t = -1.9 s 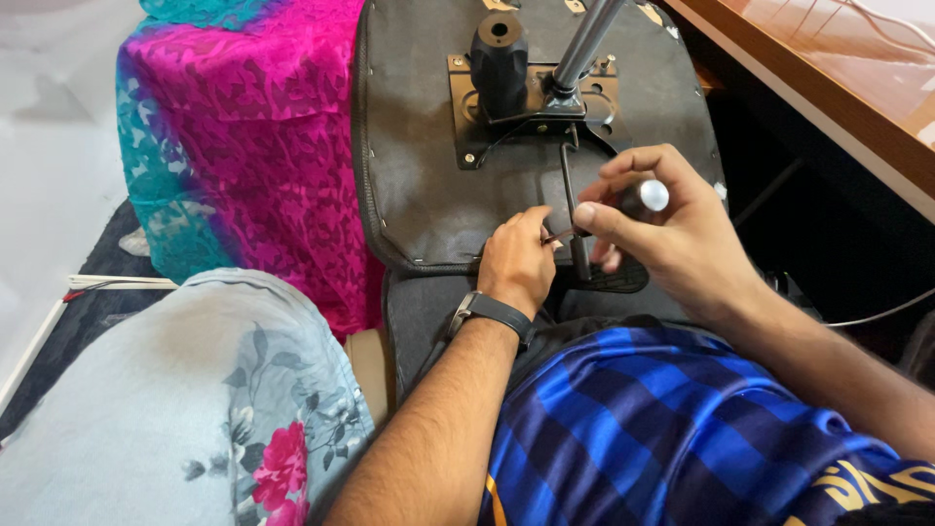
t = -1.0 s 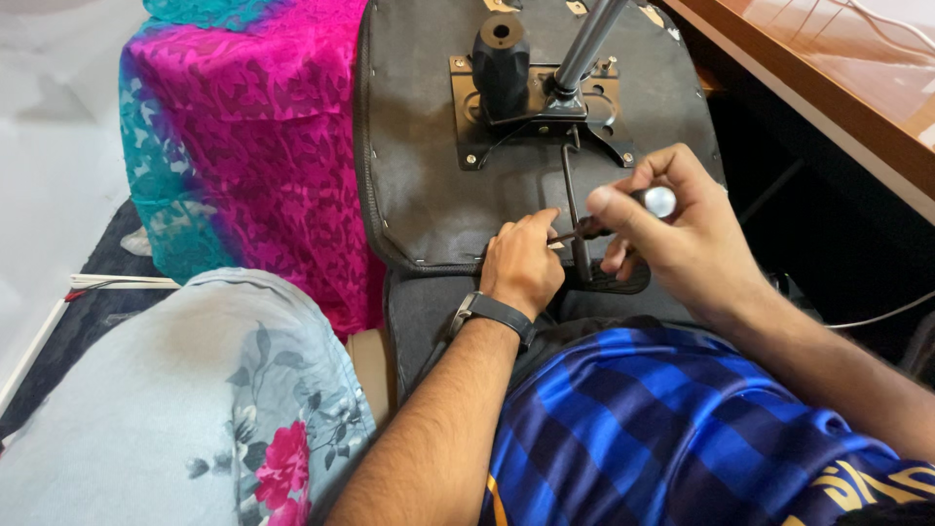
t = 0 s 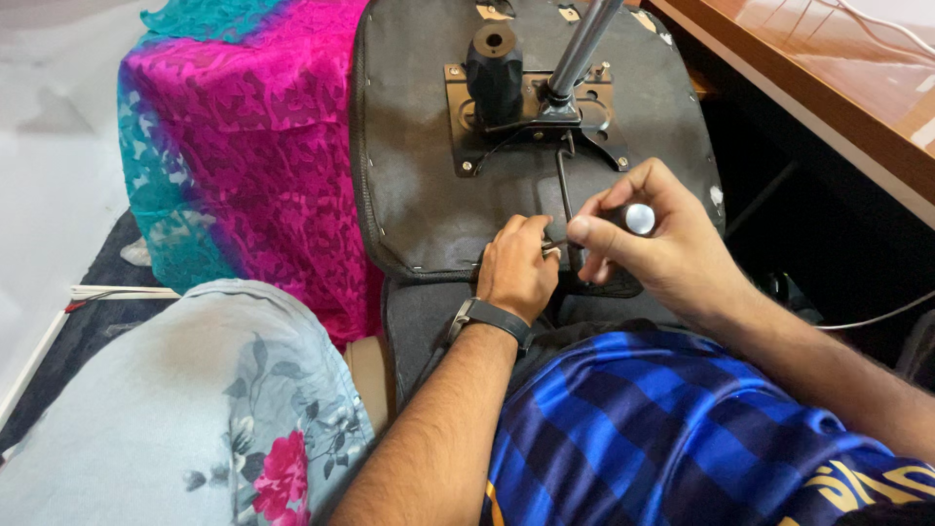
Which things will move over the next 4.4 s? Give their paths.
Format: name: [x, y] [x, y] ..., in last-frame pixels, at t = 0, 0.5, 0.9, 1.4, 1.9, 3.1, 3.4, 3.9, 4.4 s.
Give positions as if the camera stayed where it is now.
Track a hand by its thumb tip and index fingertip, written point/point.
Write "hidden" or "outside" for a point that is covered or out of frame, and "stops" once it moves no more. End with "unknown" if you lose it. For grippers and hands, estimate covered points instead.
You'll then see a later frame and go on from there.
right hand: [581, 221]/[605, 200] [595, 222]/[613, 190] [586, 225]/[612, 193] [597, 236]/[606, 193] [610, 223]/[605, 188] [623, 184]/[607, 194] [592, 224]/[609, 210] [588, 227]/[588, 199] [590, 233]/[594, 211]

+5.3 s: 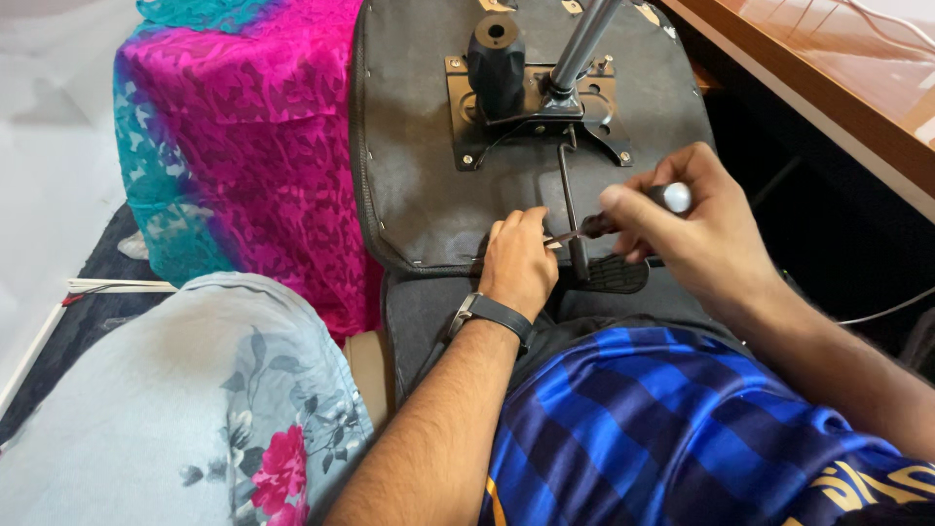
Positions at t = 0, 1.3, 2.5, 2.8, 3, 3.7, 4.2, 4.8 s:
screwdriver with dark red handle and silver cap: [603, 224] [594, 204] [594, 213] [594, 217] [594, 217] [605, 207] [604, 205] [604, 214]
left hand: [539, 242]/[544, 207] [548, 244]/[558, 220] [555, 241]/[557, 227] [554, 239]/[560, 227] [554, 240]/[559, 225] [553, 243]/[556, 225] [547, 243]/[558, 228] [551, 241]/[551, 220]
right hand: [619, 196]/[651, 185] [631, 204]/[618, 164] [604, 212]/[616, 165] [610, 221]/[592, 193] [609, 220]/[596, 193] [624, 200]/[613, 156] [631, 200]/[620, 156] [622, 208]/[615, 174]

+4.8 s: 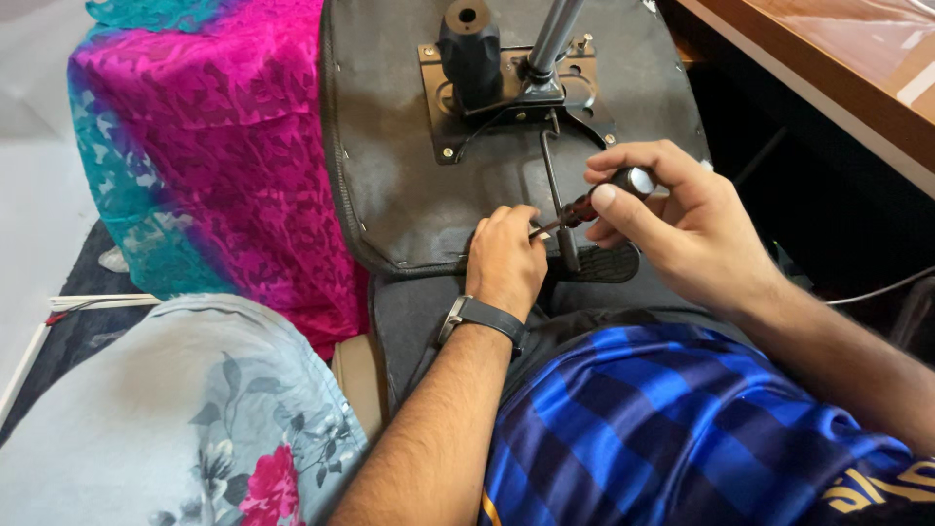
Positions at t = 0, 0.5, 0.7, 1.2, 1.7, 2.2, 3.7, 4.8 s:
left hand: [536, 236]/[535, 213] [536, 239]/[544, 224] [539, 239]/[539, 218] [537, 236]/[540, 220] [542, 232]/[546, 221] [557, 231]/[545, 215] [548, 225]/[554, 222] [531, 241]/[553, 215]
right hand: [603, 200]/[593, 165] [619, 185]/[613, 151] [602, 198]/[591, 170] [604, 201]/[611, 177] [612, 201]/[599, 168] [611, 190]/[628, 174] [614, 200]/[606, 178] [627, 175]/[624, 158]

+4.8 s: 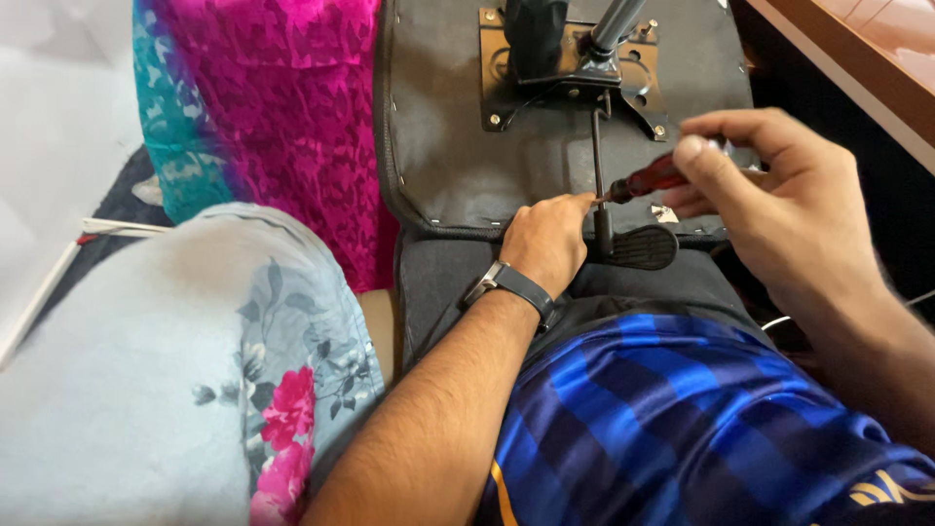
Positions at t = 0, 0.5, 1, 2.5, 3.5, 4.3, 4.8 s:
screwdriver with dark red handle and silver cap: [643, 180] [637, 181] [623, 170] [638, 177] [645, 190] [627, 188] [636, 176]
left hand: [571, 222]/[596, 198] [582, 210]/[591, 199] [575, 210]/[586, 197] [592, 208]/[594, 200] [593, 214]/[585, 209] stops
right hand: [692, 153]/[689, 139] [652, 144]/[705, 166] [635, 171]/[646, 151] [666, 163]/[662, 136] [665, 159]/[697, 126] [648, 174]/[658, 156] [666, 158]/[698, 124]

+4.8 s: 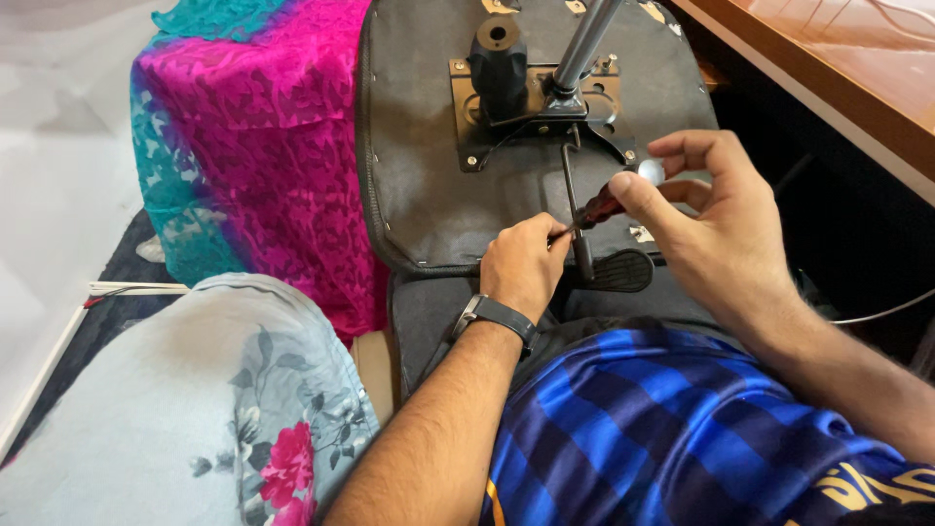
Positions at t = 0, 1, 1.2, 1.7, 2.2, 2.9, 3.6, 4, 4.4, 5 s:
right hand: [626, 188]/[654, 155] [644, 185]/[677, 135] [642, 167]/[646, 154] [633, 183]/[675, 143] [629, 185]/[639, 142] [649, 171]/[640, 140] [639, 174]/[658, 135] [636, 168]/[641, 139] [627, 176]/[651, 149] [650, 177]/[635, 142]

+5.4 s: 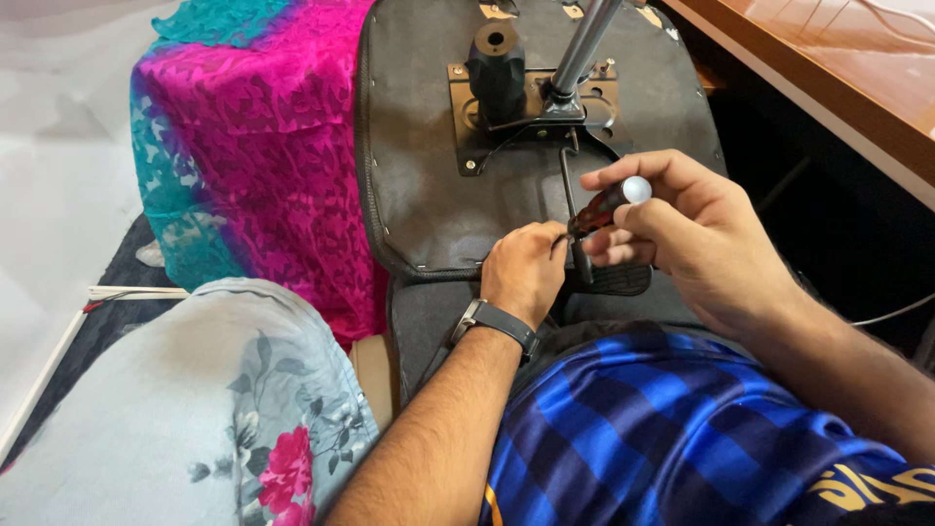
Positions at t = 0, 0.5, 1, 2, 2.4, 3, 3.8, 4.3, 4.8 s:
screwdriver with dark red handle and silver cap: [593, 215] [604, 207] [605, 202] [609, 204] [601, 197] [600, 191] stops
left hand: [567, 240]/[568, 234] [569, 243]/[571, 230] [565, 239]/[570, 229] [569, 238]/[561, 234] [572, 232]/[563, 230] [573, 230]/[570, 222] [584, 222]/[575, 219] [578, 228]/[570, 221] [582, 232]/[574, 218]
right hand: [626, 210]/[606, 182] [630, 189]/[630, 155] [632, 184]/[639, 137] [643, 187]/[670, 135] [616, 163]/[616, 137] [629, 176]/[645, 133] [625, 175]/[630, 143] [629, 165]/[631, 127] [638, 163]/[643, 124]

